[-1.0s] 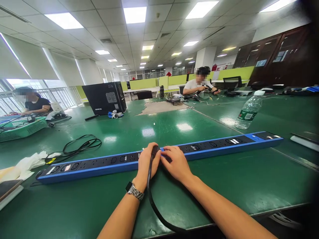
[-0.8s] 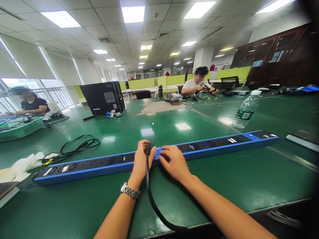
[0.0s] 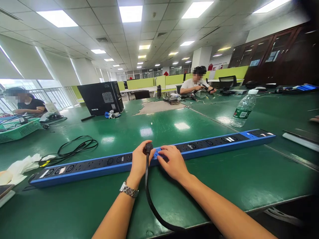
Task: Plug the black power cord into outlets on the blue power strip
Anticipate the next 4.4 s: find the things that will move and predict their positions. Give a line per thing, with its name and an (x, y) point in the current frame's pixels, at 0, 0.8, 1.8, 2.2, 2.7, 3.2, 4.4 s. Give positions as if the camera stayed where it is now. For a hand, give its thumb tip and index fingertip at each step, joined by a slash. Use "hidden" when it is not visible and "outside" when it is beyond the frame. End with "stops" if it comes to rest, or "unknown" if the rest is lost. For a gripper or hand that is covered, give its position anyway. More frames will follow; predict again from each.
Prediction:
black power cord: (148, 195) (155, 193) (154, 195) (171, 193) (176, 191) (171, 191) (213, 185)
left hand: (154, 149)/(152, 142) (158, 151)/(157, 145) (156, 153)/(158, 146) (153, 156)/(155, 151) (156, 158)/(155, 148) (156, 157)/(156, 151) (160, 158)/(159, 151)
right hand: (159, 156)/(157, 155) (159, 156)/(157, 155) (153, 150)/(157, 151) (155, 151)/(155, 151) (155, 150)/(156, 150) (156, 148)/(158, 151) (177, 144)/(177, 146)

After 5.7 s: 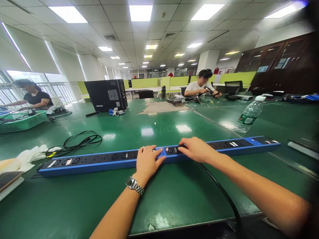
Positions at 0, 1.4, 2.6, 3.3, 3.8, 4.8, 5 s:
black power cord: (222, 190) (211, 190) (201, 190) (213, 190) (220, 189) (226, 188) (227, 186)
left hand: (164, 157)/(162, 150) (164, 157)/(162, 150) (167, 160)/(169, 154) (170, 166)/(172, 152) stops
right hand: (180, 148)/(180, 147) (176, 145)/(177, 147) (169, 148)/(170, 150) (178, 145)/(179, 147) (186, 145)/(188, 148) stops

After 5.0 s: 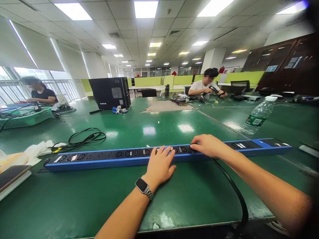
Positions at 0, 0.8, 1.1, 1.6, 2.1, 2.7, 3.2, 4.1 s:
black power cord: (235, 188) (237, 189) (228, 190) (232, 192) (231, 189) (231, 190) (193, 190) (181, 191)
left hand: (175, 166)/(176, 151) (175, 166)/(176, 152) (175, 166)/(176, 151) (176, 166)/(176, 152) (176, 165)/(176, 151) (175, 162)/(175, 151) (158, 160)/(158, 154) (158, 153)/(159, 146)
right hand: (192, 146)/(192, 147) (193, 145)/(194, 146) (193, 143)/(196, 145) (190, 146)/(192, 146) (191, 145)/(193, 147) (189, 141)/(189, 145) (159, 145)/(160, 150) (163, 140)/(162, 148)

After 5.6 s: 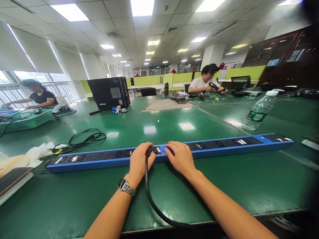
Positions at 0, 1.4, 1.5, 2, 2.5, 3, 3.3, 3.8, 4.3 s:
black power cord: (149, 195) (142, 194) (143, 194) (140, 195) (137, 195) (137, 196) (133, 192) (161, 192) (173, 191)
left hand: (152, 152)/(154, 147) (146, 149)/(145, 145) (144, 149)/(143, 145) (143, 150)/(141, 144) (141, 152)/(139, 146) (140, 153)/(138, 147) (136, 146)/(135, 143) (157, 150)/(154, 145) (164, 149)/(161, 144)

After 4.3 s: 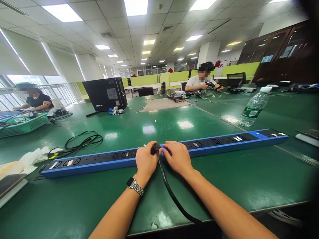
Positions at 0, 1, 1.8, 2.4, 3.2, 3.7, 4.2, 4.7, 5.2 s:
black power cord: (170, 191) (174, 191) (182, 189) (215, 185) (217, 186) (226, 186) (225, 184) (196, 187) (183, 190)
left hand: (160, 149)/(157, 144) (164, 148)/(162, 142) (160, 152)/(158, 145) (166, 156)/(167, 150) (168, 158)/(167, 150) (168, 159)/(168, 150) (164, 162)/(166, 152) (161, 163)/(164, 155) (160, 154)/(158, 145)
right hand: (164, 148)/(162, 146) (167, 149)/(162, 146) (158, 146)/(160, 147) (176, 143)/(178, 144) (186, 141)/(188, 143) (186, 143)/(186, 144) (186, 142)/(187, 145) (161, 142)/(166, 150) (157, 144)/(160, 150)

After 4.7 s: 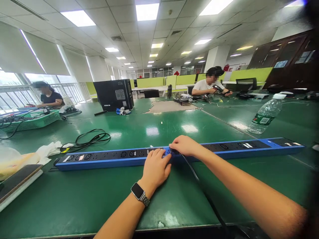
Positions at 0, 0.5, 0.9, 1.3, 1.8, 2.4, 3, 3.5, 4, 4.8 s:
black power cord: (204, 190) (191, 193) (191, 191) (187, 192) (161, 192) (150, 192) (138, 193) (142, 194) stops
left hand: (168, 164)/(171, 156) (167, 156)/(166, 147) (169, 152)/(171, 146) (170, 151)/(171, 145) (156, 150)/(156, 143) (147, 150)/(147, 146) (140, 151)/(140, 147) (145, 151)/(145, 146) (144, 154)/(143, 147) (135, 158)/(135, 142)
right hand: (169, 144)/(173, 152) (165, 146)/(168, 151) (181, 147)/(183, 145) (182, 147)/(182, 145) (182, 147)/(183, 145) (183, 147)/(183, 145) (183, 147)/(183, 145) (182, 147)/(183, 145) (182, 147)/(183, 145) (136, 151)/(140, 151)

